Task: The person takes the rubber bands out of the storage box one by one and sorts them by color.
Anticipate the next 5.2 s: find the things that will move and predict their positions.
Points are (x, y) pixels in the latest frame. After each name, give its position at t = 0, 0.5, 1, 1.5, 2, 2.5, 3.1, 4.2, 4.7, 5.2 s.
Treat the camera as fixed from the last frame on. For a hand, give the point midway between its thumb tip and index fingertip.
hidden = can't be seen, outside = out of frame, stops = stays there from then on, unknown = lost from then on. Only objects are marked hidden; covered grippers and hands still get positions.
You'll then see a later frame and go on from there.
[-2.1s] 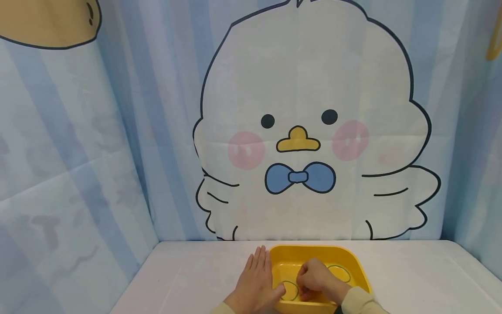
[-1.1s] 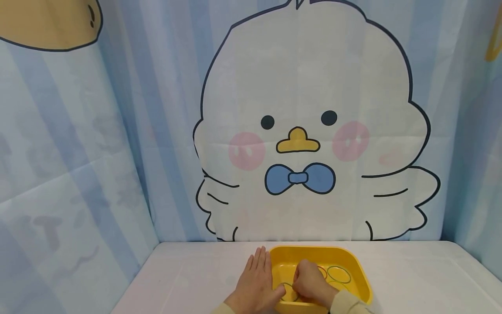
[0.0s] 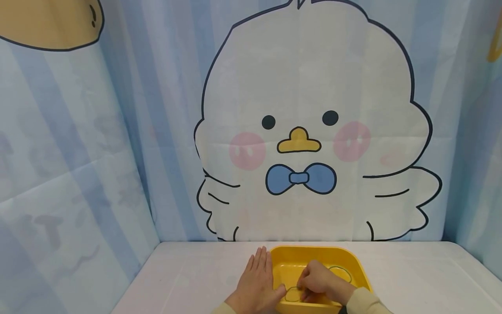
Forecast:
green rubber band: (294, 296) (294, 297) (293, 298) (297, 295) (296, 292) (298, 290) (299, 306) hidden hidden hidden
right hand: (298, 286) (301, 292) (301, 293) (299, 286) (298, 279) (300, 276) (301, 292) unknown

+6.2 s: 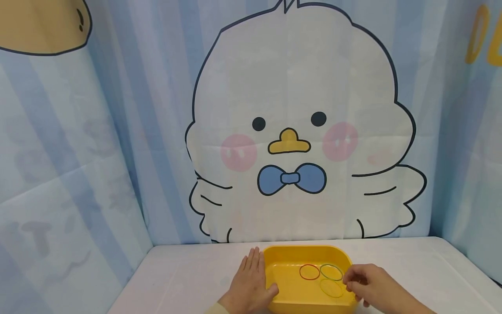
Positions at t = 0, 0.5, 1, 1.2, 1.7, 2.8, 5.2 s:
right hand: (343, 282) (344, 273) (338, 265) stops

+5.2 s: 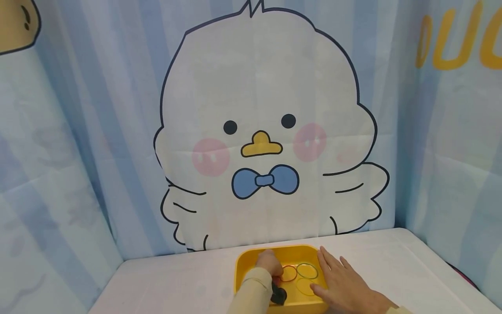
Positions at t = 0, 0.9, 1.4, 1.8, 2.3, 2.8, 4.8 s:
red rubber band: hidden (288, 271) (284, 263) (283, 261) (285, 260) (288, 269) hidden

